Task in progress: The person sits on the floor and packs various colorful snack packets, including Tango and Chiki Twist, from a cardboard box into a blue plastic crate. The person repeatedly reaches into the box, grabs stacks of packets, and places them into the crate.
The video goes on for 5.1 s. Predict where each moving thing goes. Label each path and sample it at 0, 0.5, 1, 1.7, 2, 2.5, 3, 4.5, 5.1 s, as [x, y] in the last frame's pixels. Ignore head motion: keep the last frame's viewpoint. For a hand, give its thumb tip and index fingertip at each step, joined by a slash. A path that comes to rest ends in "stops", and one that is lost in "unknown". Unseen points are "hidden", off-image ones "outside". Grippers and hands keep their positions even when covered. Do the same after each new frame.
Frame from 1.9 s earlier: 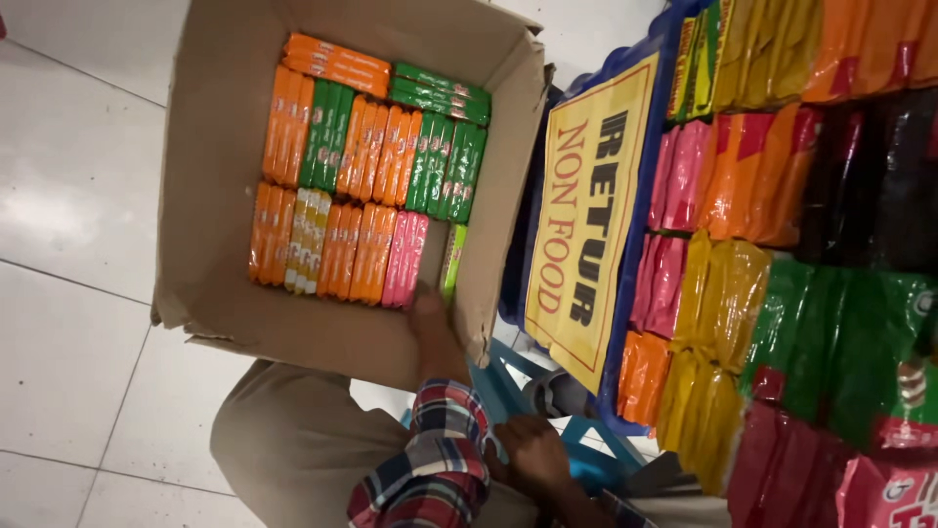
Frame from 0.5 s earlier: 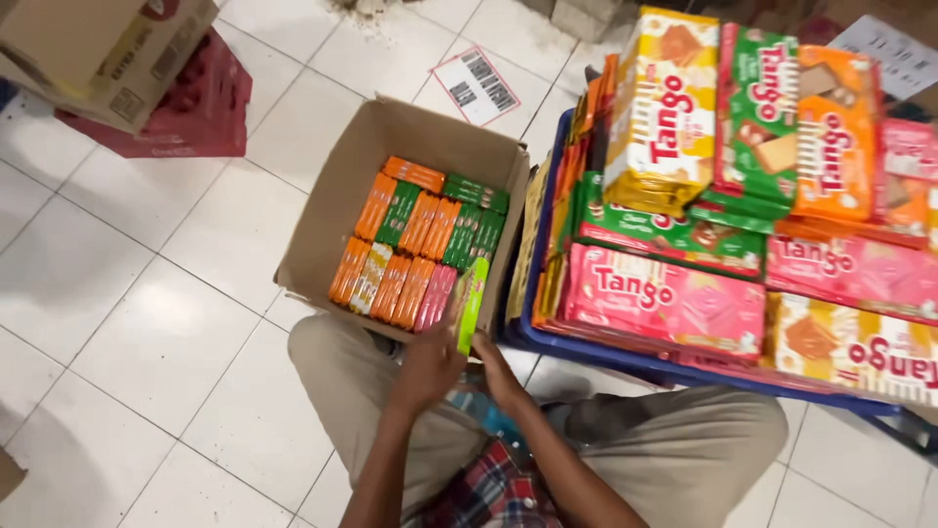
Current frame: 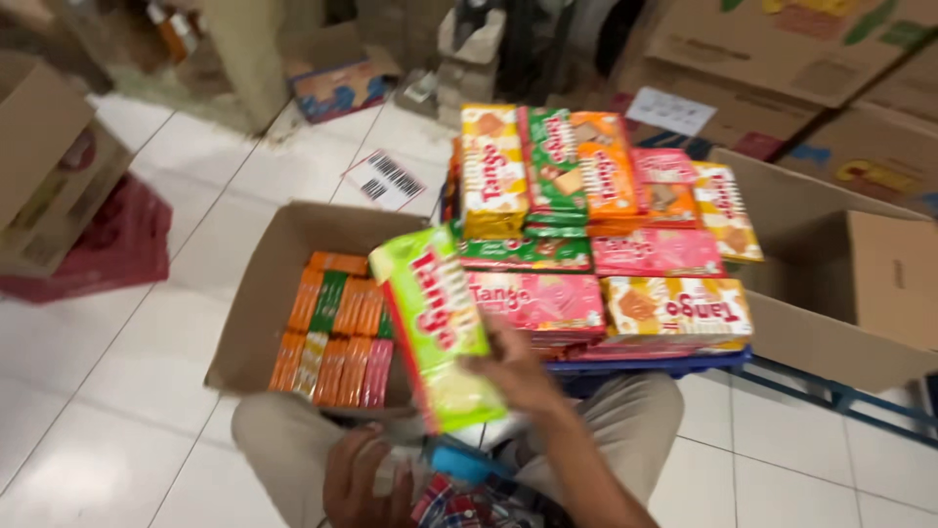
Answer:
lime green Tango packet: [437, 329] [681, 190] [630, 176] hidden hidden hidden hidden [661, 182] [661, 182]
stack of pink Tango packets: [377, 373] [377, 373] [377, 373] [377, 373] [377, 373] [387, 362] [387, 357] [492, 325] [716, 182]
right hand: [465, 361]/[477, 314] [697, 198]/[710, 165] [628, 195]/[649, 170] [415, 432]/[415, 433] [426, 458]/[445, 458] [444, 479]/[452, 477] [445, 479]/[451, 472] [495, 355]/[521, 262] [692, 202]/[741, 148]

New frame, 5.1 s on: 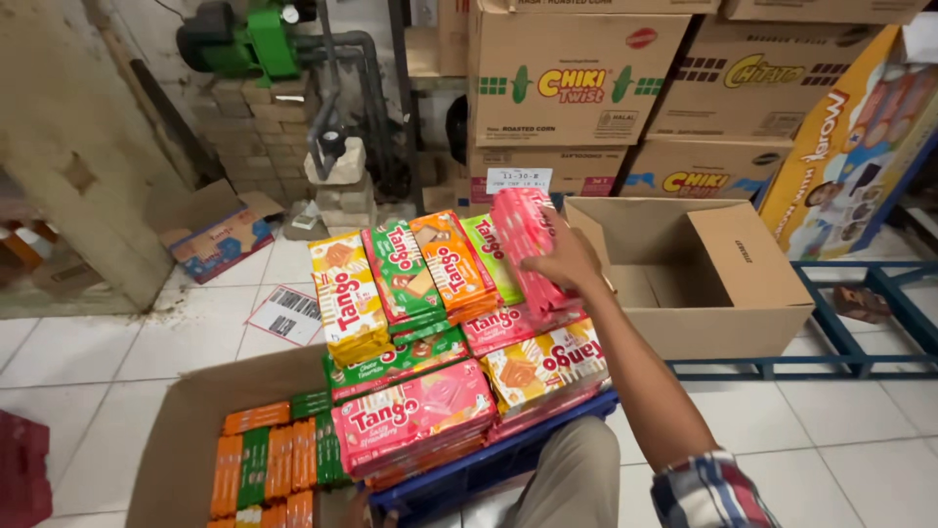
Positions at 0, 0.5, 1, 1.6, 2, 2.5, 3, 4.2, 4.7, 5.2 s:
stack of pink Tango packets: [531, 249] [486, 234] [495, 236] stops
stack of orange Tango packets: [299, 510] [299, 510] [299, 510] [299, 510] [299, 510] [312, 526] [314, 524] [282, 504] outside [470, 418]
left hand: [402, 504]/[371, 472] [407, 519]/[369, 475] [397, 526]/[374, 493] outside/[324, 522] outside outside outside/[298, 526] [273, 520]/[252, 520] outside outside/[428, 505]
right hand: [520, 271]/[543, 213] [465, 250]/[492, 214] [421, 297]/[429, 282] outside outside outside outside outside outside/[336, 492] [486, 484]/[465, 378]

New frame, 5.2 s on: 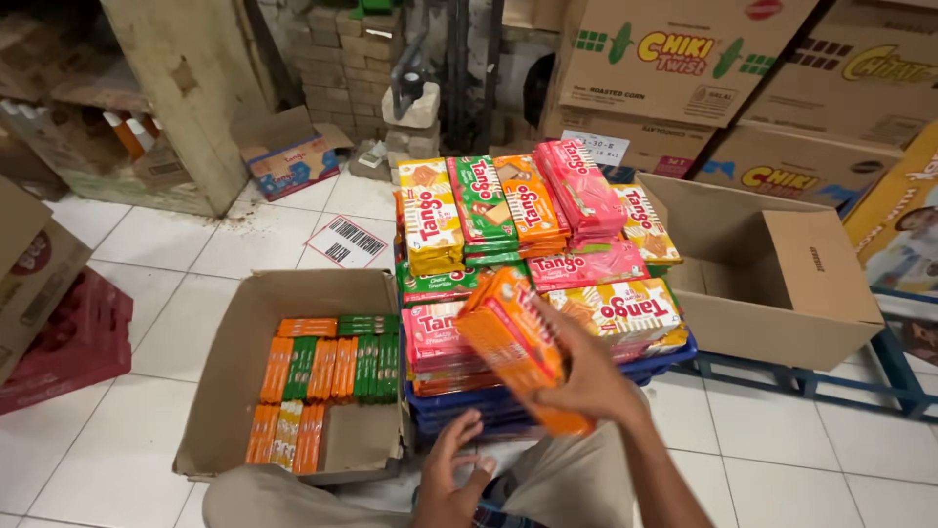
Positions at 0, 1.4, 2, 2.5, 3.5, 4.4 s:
stack of orange Tango packets: [523, 349] [469, 288] stops
stack of orange Tango packets: [309, 437] [309, 437] [309, 437] [309, 437] [316, 424] [332, 445]
left hand: [490, 455]/[473, 414] [471, 479]/[469, 462] [467, 482]/[464, 464] [471, 483]/[468, 463] [323, 430]/[314, 431] [336, 444]/[308, 423]
right hand: [538, 399]/[534, 304] [502, 329]/[469, 271] [505, 320]/[476, 276] [506, 309]/[477, 277] [426, 508]/[437, 509] [447, 517]/[447, 521]

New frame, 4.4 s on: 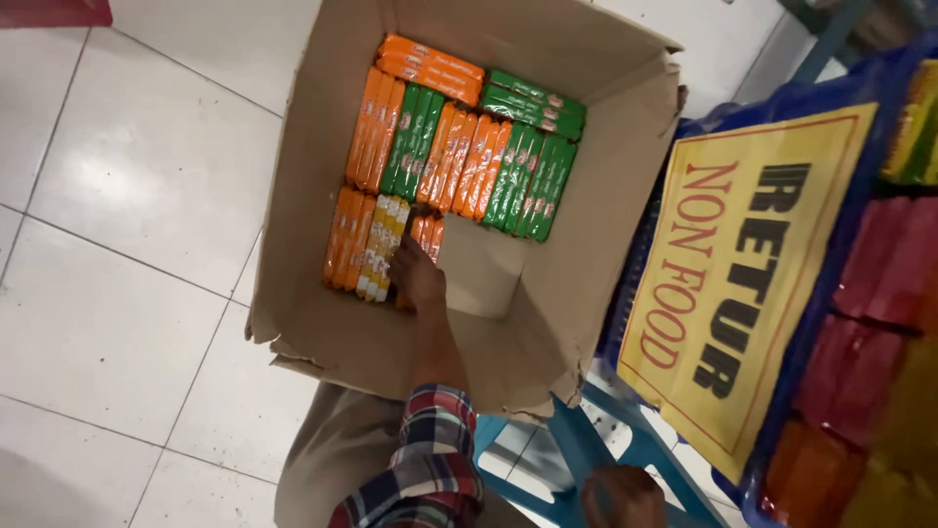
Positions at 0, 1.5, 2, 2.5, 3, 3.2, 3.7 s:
stack of orange Tango packets: [421, 255] outside outside outside outside outside outside
left hand: [432, 269]/[400, 232] outside outside/[650, 504] [672, 524]/[665, 497] [686, 522]/[670, 492] [683, 518]/[676, 494] outside/[664, 509]
right hand: [593, 489]/[592, 494] outside outside outside outside outside outside

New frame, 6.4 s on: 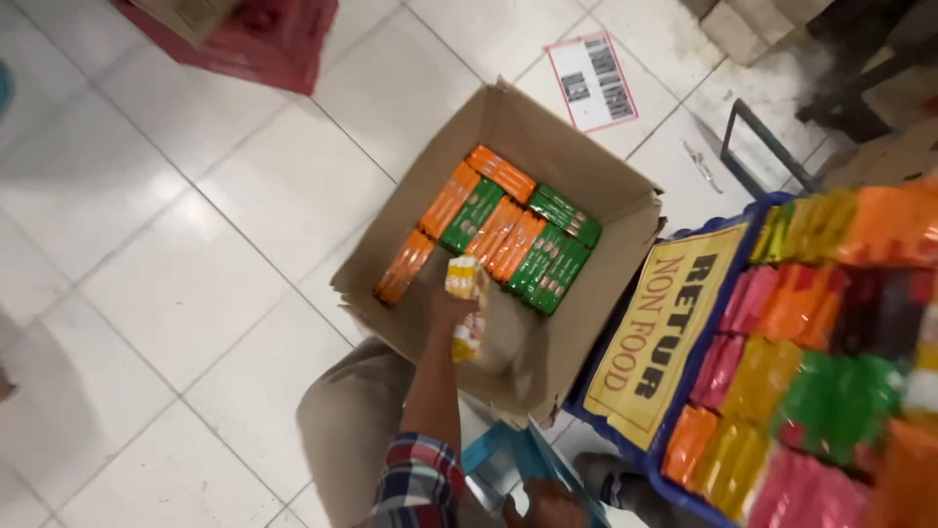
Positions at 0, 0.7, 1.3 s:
stack of yellow and white Tango packets: [466, 307] [527, 522] outside
left hand: [482, 309]/[467, 306] [506, 518]/[471, 464] outside
right hand: [512, 508]/[529, 500] outside/[597, 508] outside

